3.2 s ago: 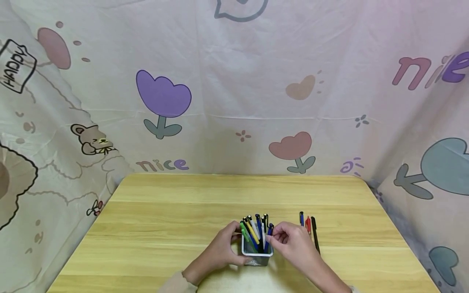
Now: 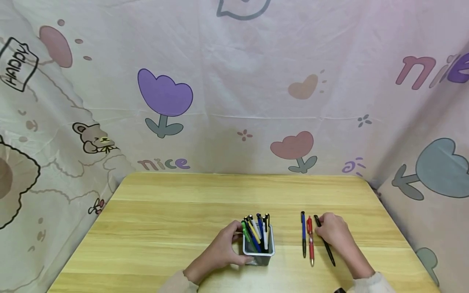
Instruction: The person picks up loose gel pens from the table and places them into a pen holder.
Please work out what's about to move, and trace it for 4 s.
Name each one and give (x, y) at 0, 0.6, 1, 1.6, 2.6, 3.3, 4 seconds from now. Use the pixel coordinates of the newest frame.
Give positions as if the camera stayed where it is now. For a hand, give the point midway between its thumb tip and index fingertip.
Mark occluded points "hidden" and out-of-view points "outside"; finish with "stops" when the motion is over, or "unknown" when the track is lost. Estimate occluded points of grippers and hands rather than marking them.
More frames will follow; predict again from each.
black gel pen: (325, 241) (324, 237) (316, 230) (300, 217) (274, 223) (270, 232) (269, 236)
right hand: (317, 228) (316, 224) (308, 216) (298, 209) (272, 220) (266, 228) (266, 237)

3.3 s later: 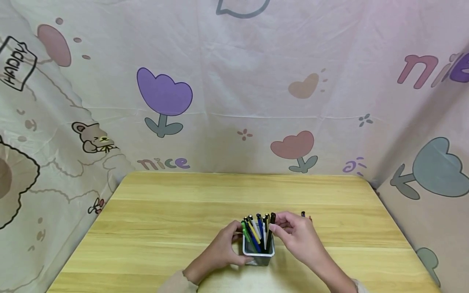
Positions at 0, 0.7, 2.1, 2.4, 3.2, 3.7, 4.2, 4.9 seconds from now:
red gel pen: (311, 247) (311, 247) (311, 247) (311, 247) (311, 247) (312, 240) (316, 243) (315, 237)
right hand: (266, 229) (266, 237) (295, 215) (303, 215) (309, 223) (309, 225) (309, 229) (310, 220)

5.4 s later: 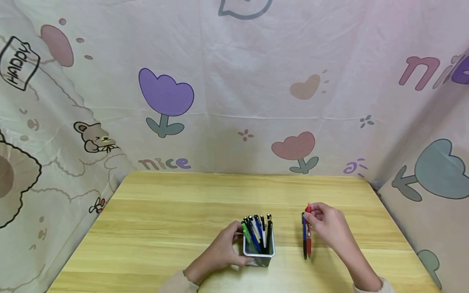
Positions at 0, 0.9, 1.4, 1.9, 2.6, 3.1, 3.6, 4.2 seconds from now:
red gel pen: (309, 232) (295, 223) (289, 220) (277, 224) (269, 234) (269, 237) (268, 238) (264, 237)
right hand: (304, 215) (293, 208) (288, 207) (276, 213) (264, 226) (263, 233) (263, 236) (280, 220)

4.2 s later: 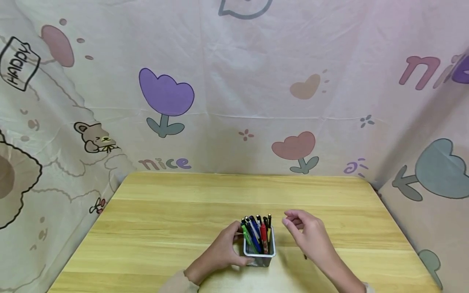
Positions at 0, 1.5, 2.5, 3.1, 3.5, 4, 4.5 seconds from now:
blue gel pen with dark grip: (305, 256) (307, 235) (302, 225) (295, 217) (290, 213) (278, 218) (270, 229)
right hand: (280, 220) (302, 229) (298, 216) (290, 208) (287, 205) (277, 214) (268, 228)

